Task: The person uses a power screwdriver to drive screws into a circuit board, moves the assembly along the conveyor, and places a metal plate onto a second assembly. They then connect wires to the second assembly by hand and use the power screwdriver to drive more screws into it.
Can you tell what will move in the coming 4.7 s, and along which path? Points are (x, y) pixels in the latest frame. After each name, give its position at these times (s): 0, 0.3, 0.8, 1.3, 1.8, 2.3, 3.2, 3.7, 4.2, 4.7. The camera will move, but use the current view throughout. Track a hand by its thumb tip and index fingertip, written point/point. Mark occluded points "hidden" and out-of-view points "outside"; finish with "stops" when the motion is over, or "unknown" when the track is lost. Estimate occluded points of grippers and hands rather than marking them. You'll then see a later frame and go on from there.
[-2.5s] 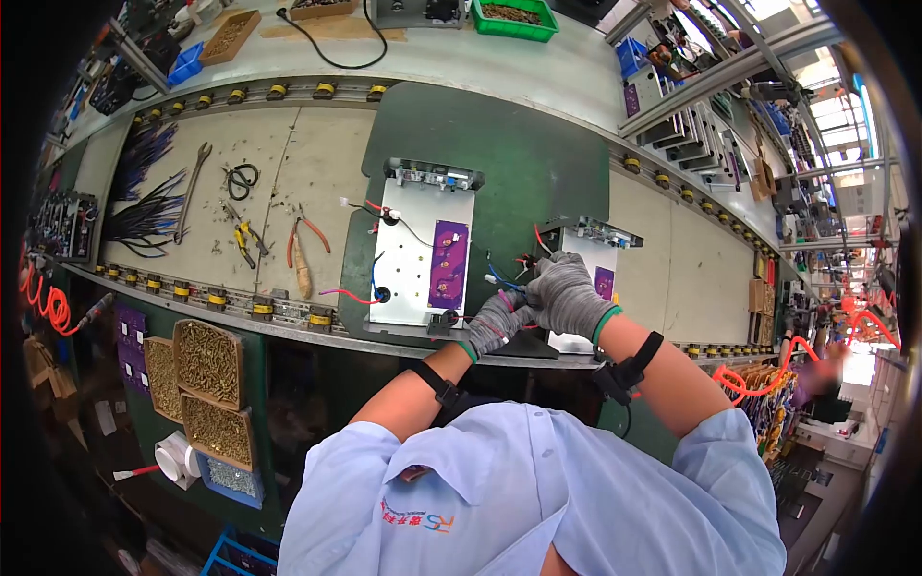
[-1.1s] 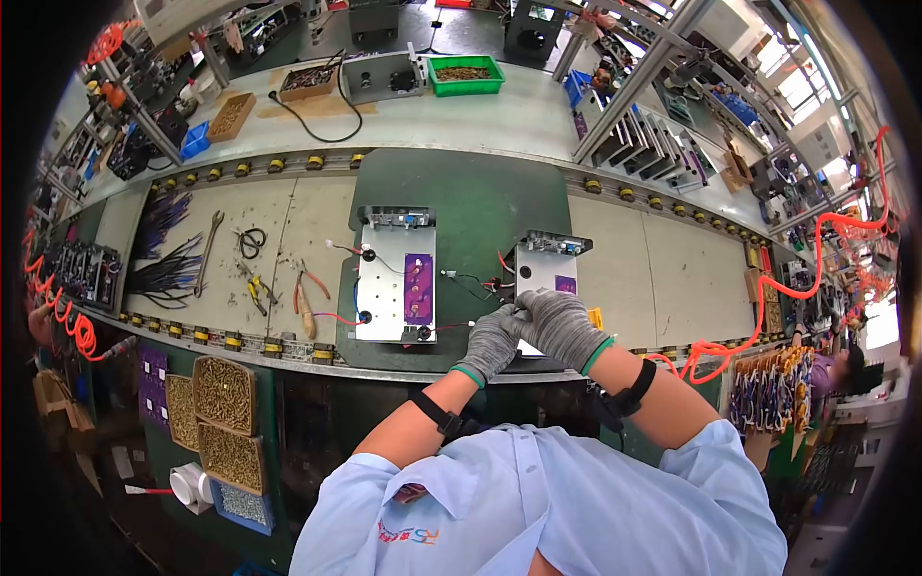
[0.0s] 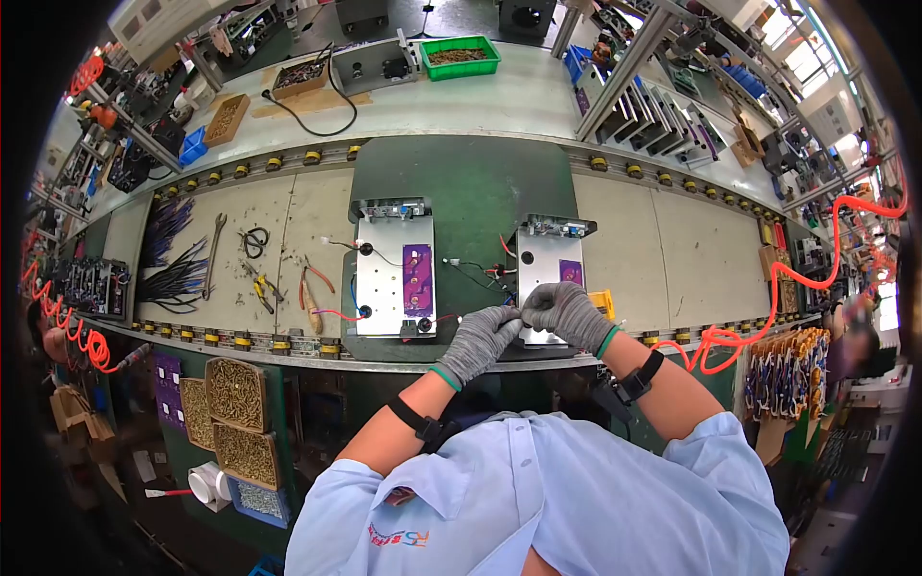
red and blue wire pair: (516, 311) (515, 313) (513, 326) (514, 316) (528, 319) (529, 318) (516, 309) (550, 311) stops
black wires with white connectors: (467, 268) (467, 268) (467, 268) (467, 268) (467, 268) (467, 268) (467, 268) (467, 268) (466, 277) (505, 252)
left hand: (520, 326)/(518, 315) (515, 325)/(510, 317) (513, 325)/(513, 331) (519, 325)/(516, 329) (518, 324)/(520, 327) (523, 309)/(522, 308) (525, 317)/(512, 319) (500, 277)/(506, 287) (485, 264)/(488, 275) (514, 252)/(522, 258)
right hand: (524, 316)/(527, 314) (526, 316)/(527, 312) (542, 334)/(550, 321) (542, 339)/(545, 318) (541, 338)/(542, 318) (532, 330)/(534, 321) (543, 356)/(546, 334) (541, 349)/(541, 339) (552, 360)/(551, 337) (532, 280)/(534, 266)

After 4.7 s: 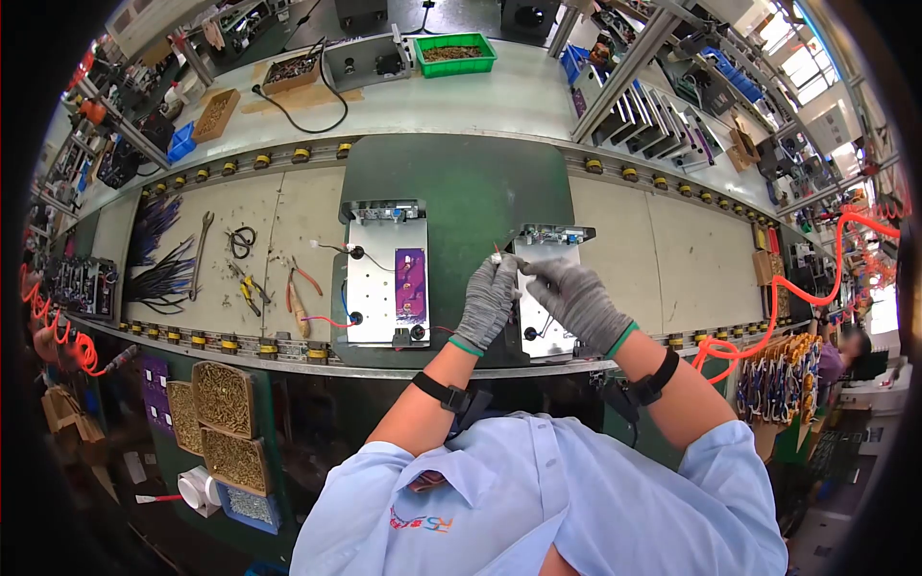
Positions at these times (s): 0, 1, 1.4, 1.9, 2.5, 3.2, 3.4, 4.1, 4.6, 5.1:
black wires with white connectors: (501, 258) (509, 266) (523, 272) (529, 271) (540, 254) (532, 280) stops
left hand: (511, 259)/(519, 264) (508, 268)/(510, 270) (517, 270)/(521, 271) (523, 274)/(525, 270) (472, 257)/(476, 253) (514, 269)/(518, 274) (513, 259)/(520, 267) (522, 268)/(502, 266) (481, 265)/(484, 279) (486, 278)/(479, 267)
right hand: (530, 289)/(532, 274) (537, 290)/(547, 283) (528, 303)/(541, 275) (527, 301)/(538, 268) (551, 246)/(546, 267) (532, 301)/(536, 297) (530, 303)/(536, 299) (530, 296)/(530, 293) (533, 289)/(527, 299) (528, 294)/(523, 297)

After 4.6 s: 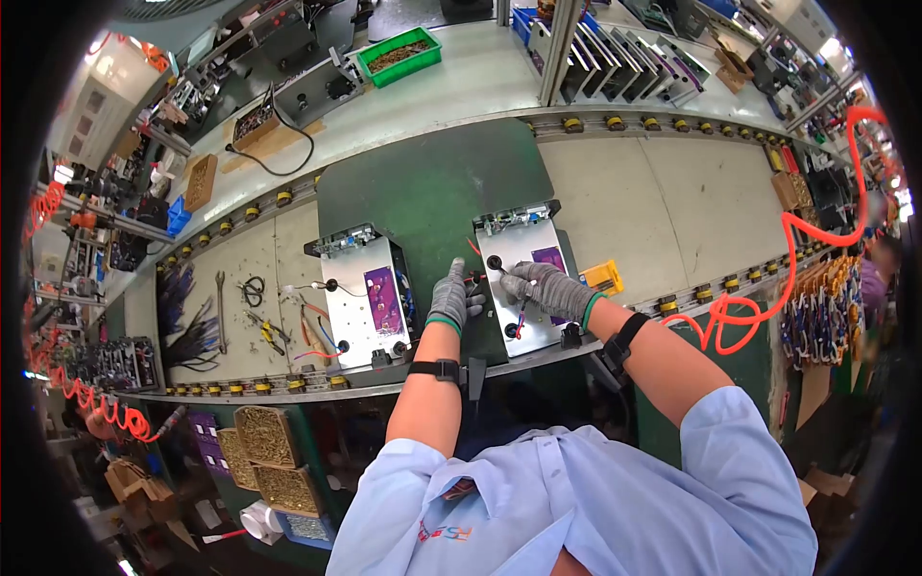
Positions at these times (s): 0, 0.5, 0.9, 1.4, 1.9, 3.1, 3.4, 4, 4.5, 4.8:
left hand: (461, 264)/(470, 277) (474, 274)/(465, 265) (423, 237)/(432, 235) (467, 263)/(469, 253) (476, 263)/(479, 266) (482, 260)/(489, 265) (496, 272)/(495, 268) (495, 268)/(482, 250) (509, 248)/(487, 242) (497, 258)/(471, 271)
right hand: (504, 283)/(504, 292) (503, 289)/(502, 290) (504, 293)/(507, 292) (505, 294)/(507, 290) (506, 305)/(511, 300) (505, 306)/(506, 298) (506, 308)/(505, 299) (506, 307)/(506, 297) (509, 317)/(512, 303) (518, 302)/(510, 291)

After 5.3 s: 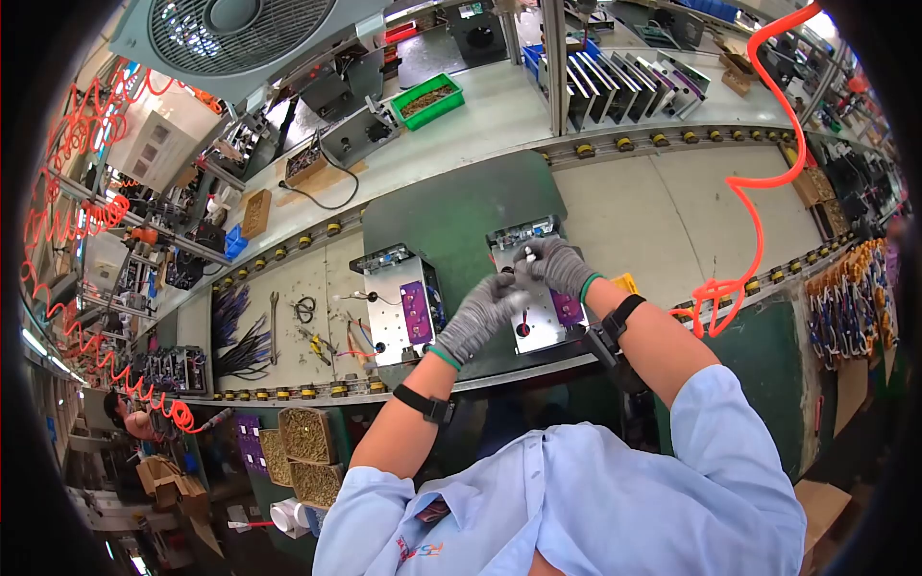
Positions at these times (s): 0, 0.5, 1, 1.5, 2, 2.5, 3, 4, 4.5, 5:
power screwdriver with orange coiled hose: hidden hidden hidden hidden hidden hidden (604, 395) (352, 424) (369, 431) (373, 435)
black wires with white connectors: (527, 258) (511, 293) (509, 298) (487, 294) (486, 296) (487, 294) hidden hidden hidden hidden
left hand: (533, 303)/(520, 286) (523, 286)/(518, 272) (511, 284)/(516, 286) (489, 282)/(499, 293) (495, 286)/(504, 303) (409, 416)/(411, 416) (278, 456)/(279, 459) (284, 449)/(280, 448) (271, 455)/(270, 451) (271, 460)/(268, 455)
right hand: (518, 270)/(518, 265) (517, 295)/(508, 278) (566, 289)/(578, 281) (564, 285)/(573, 287) (605, 323)/(612, 324) (620, 378)/(635, 361) (598, 403)/(625, 385) (362, 445)/(368, 423) (380, 459)/(388, 438) (383, 466)/(394, 448)

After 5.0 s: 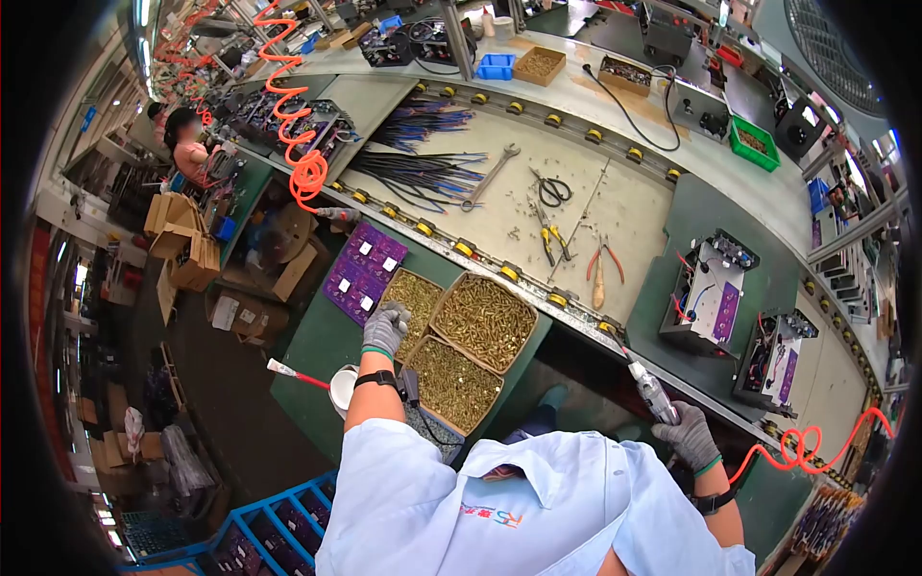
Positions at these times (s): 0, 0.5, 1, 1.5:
power screwdriver with orange coiled hose: (654, 395) (654, 398) (697, 382) (728, 428)
left hand: (394, 314)/(393, 304) (396, 310)/(395, 303) (449, 265)/(457, 278) (701, 296)/(702, 307)
right hand: (657, 434)/(665, 418) (656, 436)/(663, 416) (687, 424)/(685, 400) (749, 426)/(713, 437)

